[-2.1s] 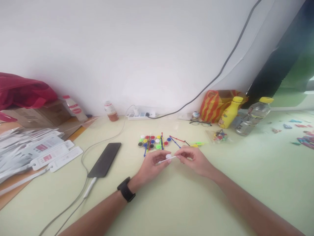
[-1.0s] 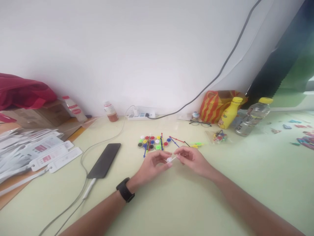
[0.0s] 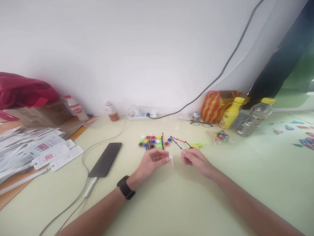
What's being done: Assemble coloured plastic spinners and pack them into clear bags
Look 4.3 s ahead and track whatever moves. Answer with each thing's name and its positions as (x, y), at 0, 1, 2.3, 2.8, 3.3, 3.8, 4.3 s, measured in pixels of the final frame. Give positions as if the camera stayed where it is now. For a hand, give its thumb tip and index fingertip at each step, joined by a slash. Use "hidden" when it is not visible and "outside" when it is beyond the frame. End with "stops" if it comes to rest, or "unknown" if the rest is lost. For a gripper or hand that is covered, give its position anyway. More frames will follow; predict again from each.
white plastic spinner: (171, 158) (167, 153) hidden hidden hidden hidden hidden
red spinner disc: (167, 144) (167, 144) (167, 144) (167, 143) (171, 154) (173, 164) (171, 163)
left hand: (170, 160)/(168, 156) (166, 156)/(164, 154) (168, 159)/(168, 150) (172, 163)/(172, 144) (170, 161)/(174, 156) (173, 167)/(176, 167) (171, 164)/(176, 162)
right hand: (182, 150)/(187, 165) (180, 150)/(181, 161) (187, 149)/(188, 153) (179, 155)/(177, 152) (179, 155)/(174, 149) (179, 151)/(180, 150) (179, 151)/(176, 144)

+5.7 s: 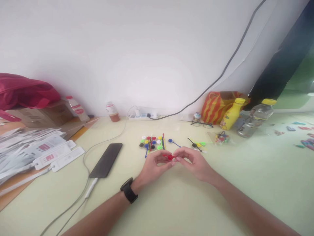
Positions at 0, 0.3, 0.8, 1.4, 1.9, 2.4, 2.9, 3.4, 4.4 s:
red spinner disc: (170, 157) (170, 158) (169, 159) (173, 163) (171, 158) (166, 152) (159, 147) (157, 148) (164, 153)
red spinner arrow: (173, 157) (173, 159) (172, 160) (173, 167) (172, 159) (167, 153) (159, 147) (157, 148) (167, 154)
left hand: (175, 164)/(173, 157) (174, 163)/(174, 159) (171, 163)/(171, 161) (173, 164)/(174, 164) (170, 157)/(171, 156) (165, 150)/(168, 152) (157, 144)/(159, 149) (157, 145)/(158, 150) (163, 149)/(164, 151)
right hand: (178, 158)/(174, 156) (176, 160)/(175, 160) (177, 158)/(176, 158) (178, 155)/(176, 154) (181, 154)/(178, 166) (186, 145)/(188, 164) (193, 139)/(191, 157) (209, 133)/(200, 146) (185, 149)/(185, 151)

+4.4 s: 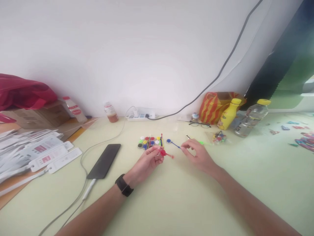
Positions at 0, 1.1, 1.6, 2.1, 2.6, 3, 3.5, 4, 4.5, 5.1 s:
red spinner arrow: (165, 153) (182, 155) hidden hidden hidden hidden hidden hidden hidden hidden
blue spinner arrow: (176, 145) (176, 145) (176, 145) (178, 150) (182, 161) (181, 159) (179, 149) (182, 146) (175, 142) (176, 143)
left hand: (161, 149)/(162, 151) (168, 157)/(167, 158) (166, 158)/(166, 157) (166, 159)/(167, 158) stops
right hand: (184, 149)/(183, 151) (185, 158)/(192, 164) (184, 154)/(180, 151) (182, 155)/(182, 160) (183, 155)/(183, 160) (185, 155)/(186, 159) (185, 151)/(179, 151) (188, 147)/(189, 149) (185, 149)/(178, 149) (181, 150)/(175, 152)

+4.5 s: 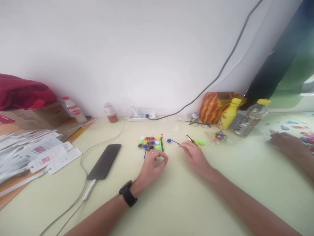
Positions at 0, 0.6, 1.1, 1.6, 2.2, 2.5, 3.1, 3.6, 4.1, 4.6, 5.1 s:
white plastic spinner: (196, 146) (196, 146) (196, 146) (196, 146) (196, 146) (196, 146) (196, 146) (196, 146) (196, 146) (187, 155) (182, 160)
red spinner arrow: hidden hidden hidden (200, 155) (200, 155) (200, 155) (200, 155) (200, 155) (200, 155) (193, 160) (188, 163)
blue spinner disc: (169, 141) (170, 141) (172, 165) (169, 160) (169, 159) (170, 159) (171, 161) (173, 162) (171, 158) (167, 153) (152, 141)
blue spinner arrow: (177, 142) (176, 143) (179, 161) (165, 161) (166, 162) (167, 163) (170, 163) (174, 167) (173, 160) (167, 153) (152, 141)
yellow plastic spinner: (197, 143) (197, 143) (197, 143) (197, 143) (197, 143) (197, 143) (197, 143) (197, 143) (197, 143) (189, 149) (182, 155)
left hand: (165, 159)/(167, 160) (165, 158)/(167, 160) (173, 169)/(175, 165) (174, 165)/(173, 159) (173, 163)/(173, 158) (172, 163)/(172, 157) (173, 166)/(171, 164) (174, 164)/(174, 161) (171, 160)/(169, 157) (165, 151)/(167, 154) (149, 140)/(152, 141)
right hand: (185, 149)/(179, 148) (182, 150)/(176, 151) (185, 161)/(189, 166) (179, 163)/(174, 167) (178, 161)/(173, 161) (179, 161)/(173, 163) (176, 158)/(175, 155) (179, 152)/(176, 148) (181, 155)/(180, 163) (196, 137)/(195, 152) (190, 146)/(191, 138)

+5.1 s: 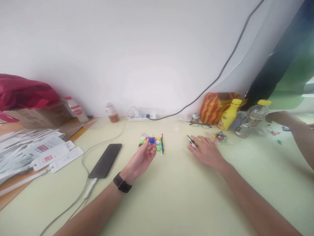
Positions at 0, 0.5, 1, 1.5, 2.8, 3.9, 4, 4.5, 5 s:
white plastic spinner: (182, 159) (178, 163) (177, 185) (181, 178) stops
red spinner disc: hidden (186, 165) (188, 178) stops
red spinner arrow: (188, 163) (185, 165) (188, 178) stops
blue spinner disc: (152, 140) (149, 139) (155, 144) (160, 147) (172, 163) (170, 167) stops
blue spinner arrow: (152, 140) (149, 138) (156, 144) (162, 148) (174, 161) (170, 168) stops
black plastic spinner: (192, 142) (178, 160) (173, 182) stops
yellow plastic spinner: (181, 155) (175, 160) (171, 174) (173, 175) stops
clear plastic bag: hidden hidden hidden hidden (186, 135) (168, 112) (165, 111) (170, 130) (172, 137)
left hand: (149, 139)/(152, 141) (146, 138)/(150, 140) (153, 142)/(154, 146) (158, 145)/(159, 145) (175, 167)/(173, 163) (168, 122)/(167, 123) (167, 119)/(165, 121) (163, 127)/(160, 129) (167, 131)/(165, 134)
right hand: (190, 146)/(191, 138) (179, 167)/(171, 162) (179, 190)/(170, 181) (182, 147)/(178, 144) (193, 135)/(191, 135) (180, 118)/(178, 116) (174, 122)/(174, 118) (177, 135)/(179, 136) (177, 125)/(176, 123)

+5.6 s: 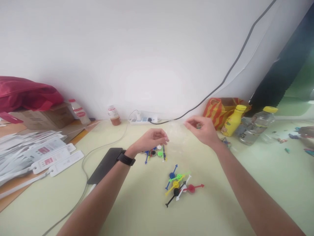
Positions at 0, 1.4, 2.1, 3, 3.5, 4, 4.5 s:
clear plastic bag: (177, 134) (173, 134) (171, 133) (171, 152) (166, 142) (176, 139) (175, 140)
left hand: (170, 140)/(167, 141) (167, 132)/(170, 132) (172, 132)/(178, 129) (170, 163)/(183, 154) (157, 122)/(171, 127) (177, 158)/(183, 128) (167, 149)/(172, 131)
right hand: (184, 122)/(185, 125) (180, 129)/(181, 129) (184, 144)/(172, 132) (182, 167)/(166, 160) (182, 151)/(167, 143) (178, 123)/(168, 135) (176, 129)/(172, 139)

